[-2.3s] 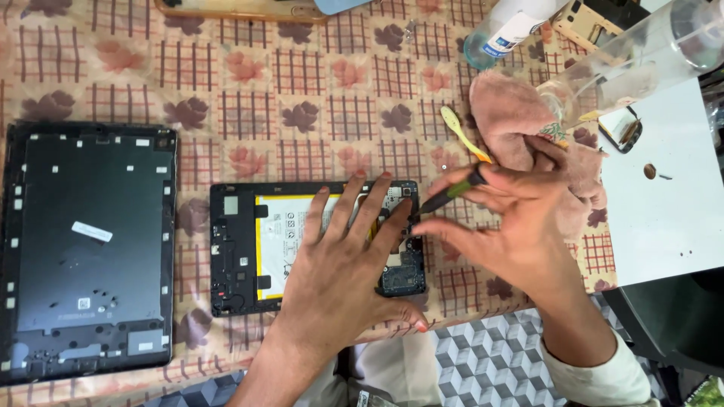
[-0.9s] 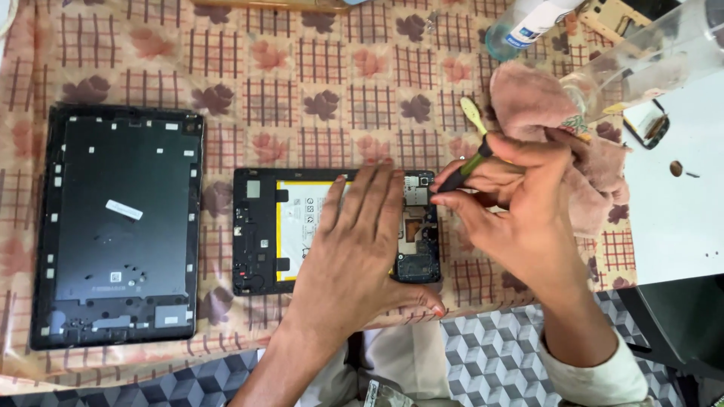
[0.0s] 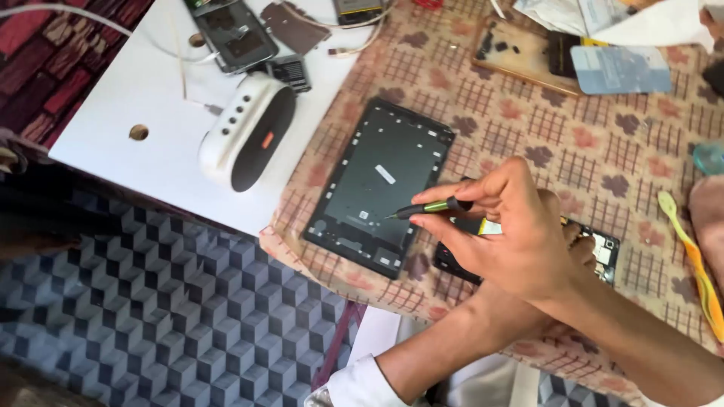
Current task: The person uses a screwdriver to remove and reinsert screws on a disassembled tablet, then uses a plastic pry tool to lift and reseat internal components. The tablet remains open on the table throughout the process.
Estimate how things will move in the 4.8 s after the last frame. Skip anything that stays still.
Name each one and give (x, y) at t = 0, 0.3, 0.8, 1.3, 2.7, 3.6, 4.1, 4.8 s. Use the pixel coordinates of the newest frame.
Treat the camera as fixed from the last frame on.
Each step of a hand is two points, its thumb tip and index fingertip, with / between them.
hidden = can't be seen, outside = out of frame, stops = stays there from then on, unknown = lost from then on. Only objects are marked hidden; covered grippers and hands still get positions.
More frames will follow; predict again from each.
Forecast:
black and green screwdriver: (430, 207) (417, 210) (502, 203) (706, 260) (669, 254) (682, 265) (645, 238) (636, 221)
left hand: (582, 303)/(587, 259) (572, 307)/(583, 262) (592, 331)/(592, 258) (592, 329)/(576, 268) (606, 345)/(584, 263) (613, 349)/(591, 219) (613, 348)/(588, 224) (647, 317)/(599, 207)
right hand: (427, 223)/(476, 196) (416, 222)/(458, 195) (513, 210)/(589, 181) outside (682, 252)/outside (676, 273)/outside (625, 255)/(679, 218) (617, 229)/(681, 211)

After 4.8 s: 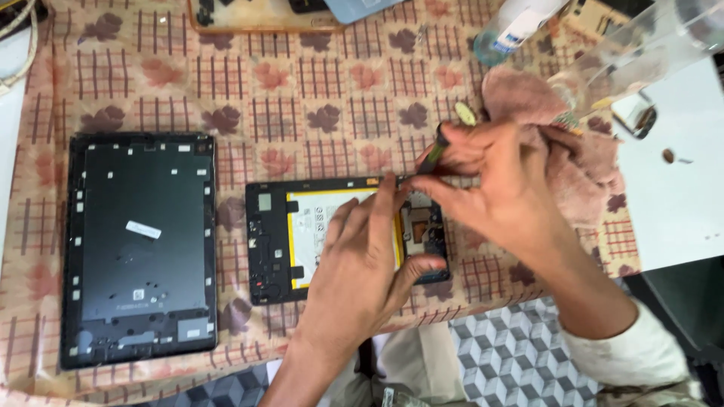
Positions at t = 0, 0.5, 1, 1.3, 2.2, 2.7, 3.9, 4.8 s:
black and green screwdriver: (431, 158) (416, 168) (434, 146) (436, 149) (431, 145) (432, 140) (120, 206) (283, 163)
left hand: (460, 271)/(386, 165) (395, 267)/(381, 242) (411, 237)/(404, 204) (413, 237)/(404, 205) (410, 236)/(401, 202) (412, 234)/(400, 202) (422, 253)/(414, 202) (427, 253)/(415, 224)
right hand: (421, 172)/(460, 135) (427, 183)/(441, 143) (419, 182)/(457, 126) (425, 185)/(462, 130) (424, 181)/(465, 129) (423, 181)/(462, 121) (130, 224)/(107, 193) (295, 172)/(312, 141)

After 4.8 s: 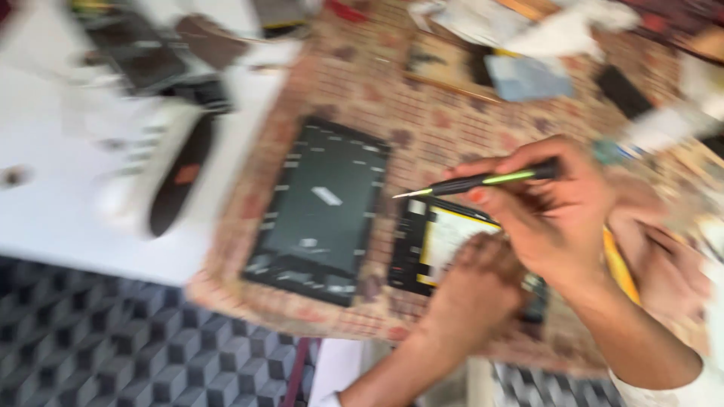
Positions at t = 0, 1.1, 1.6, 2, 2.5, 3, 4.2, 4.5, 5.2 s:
black and green screwdriver: (477, 181) (589, 260) (591, 259) (590, 259) (593, 240) (589, 234) (599, 243) (617, 237) (593, 231)
left hand: (522, 300)/(514, 273) (537, 300)/(524, 264) (538, 298)/(522, 263) (537, 298)/(525, 260) (538, 298)/(523, 261) (537, 297)/(522, 257) (544, 294)/(533, 238) (538, 293)/(531, 250) (539, 293)/(525, 266)
right hand: (484, 189)/(508, 172) (590, 264)/(613, 264) (589, 262)/(612, 260) (591, 264)/(612, 262) (599, 241)/(611, 237) (597, 234)/(608, 231) (607, 244)/(648, 248) (612, 240)/(678, 237) (584, 239)/(644, 230)

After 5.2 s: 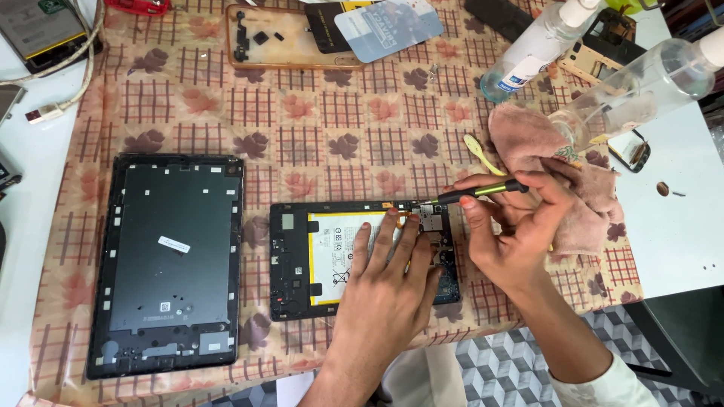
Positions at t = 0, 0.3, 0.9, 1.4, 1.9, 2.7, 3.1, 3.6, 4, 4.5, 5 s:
black and green screwdriver: (473, 192) (471, 193) (470, 192) (479, 193) (473, 196) (469, 193) (474, 195) (469, 197) (470, 199) (477, 204) (485, 220)
left hand: (439, 272)/(422, 247) (435, 272)/(419, 243) (430, 274)/(421, 228) (424, 259)/(396, 205) (424, 259)/(392, 204) (424, 261)/(384, 202) (424, 262)/(383, 201) (425, 261)/(383, 204) (424, 260)/(384, 205) (406, 243)/(368, 182) (414, 232)/(364, 175)
right hand: (469, 201)/(515, 179) (466, 199)/(513, 179) (466, 198)/(512, 175) (474, 199)/(527, 182) (465, 206)/(514, 180) (467, 201)/(518, 180) (472, 200)/(523, 189) (466, 204)/(518, 185) (468, 205)/(519, 189) (475, 210)/(527, 199) (482, 226)/(536, 223)

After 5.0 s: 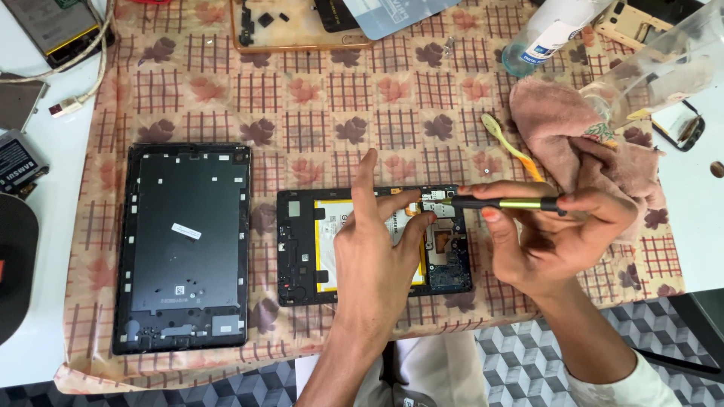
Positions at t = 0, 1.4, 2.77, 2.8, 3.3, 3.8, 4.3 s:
black and green screwdriver: (498, 203) (508, 211) (494, 199) (493, 199) (490, 199) (499, 188) (491, 195)
left hand: (422, 216)/(368, 156) (415, 222)/(357, 165) (393, 220)/(354, 173) stops
right hand: (494, 210)/(556, 207) (502, 217)/(571, 210) (490, 205)/(546, 188) (488, 206)/(543, 188) (488, 207)/(542, 188) (498, 192)/(557, 180) (494, 200)/(550, 201)

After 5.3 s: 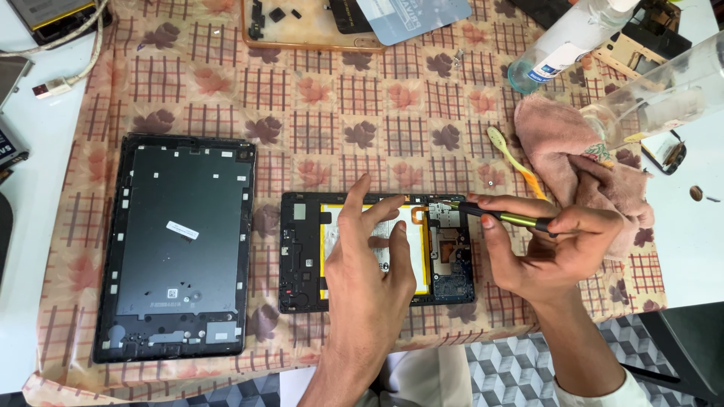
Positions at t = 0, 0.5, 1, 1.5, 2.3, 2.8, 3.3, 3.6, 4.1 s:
black and green screwdriver: (498, 215) (497, 215) (499, 212) (478, 172) (454, 161) (450, 181) (457, 166) (456, 165) (470, 160)
left hand: (396, 228)/(363, 176) (397, 227)/(361, 176) (397, 229)/(363, 176) (443, 252)/(430, 252) (433, 251)/(431, 242) outside/(175, 396) (420, 276)/(414, 250) (430, 280)/(424, 258) (427, 286)/(423, 264)
right hand: (494, 214)/(553, 222) (495, 216)/(554, 222) (499, 213)/(553, 215) (469, 193)/(518, 153) (435, 182)/(469, 129) (433, 200)/(450, 144) (439, 189)/(494, 141) (440, 196)/(493, 147) (459, 189)/(506, 146)

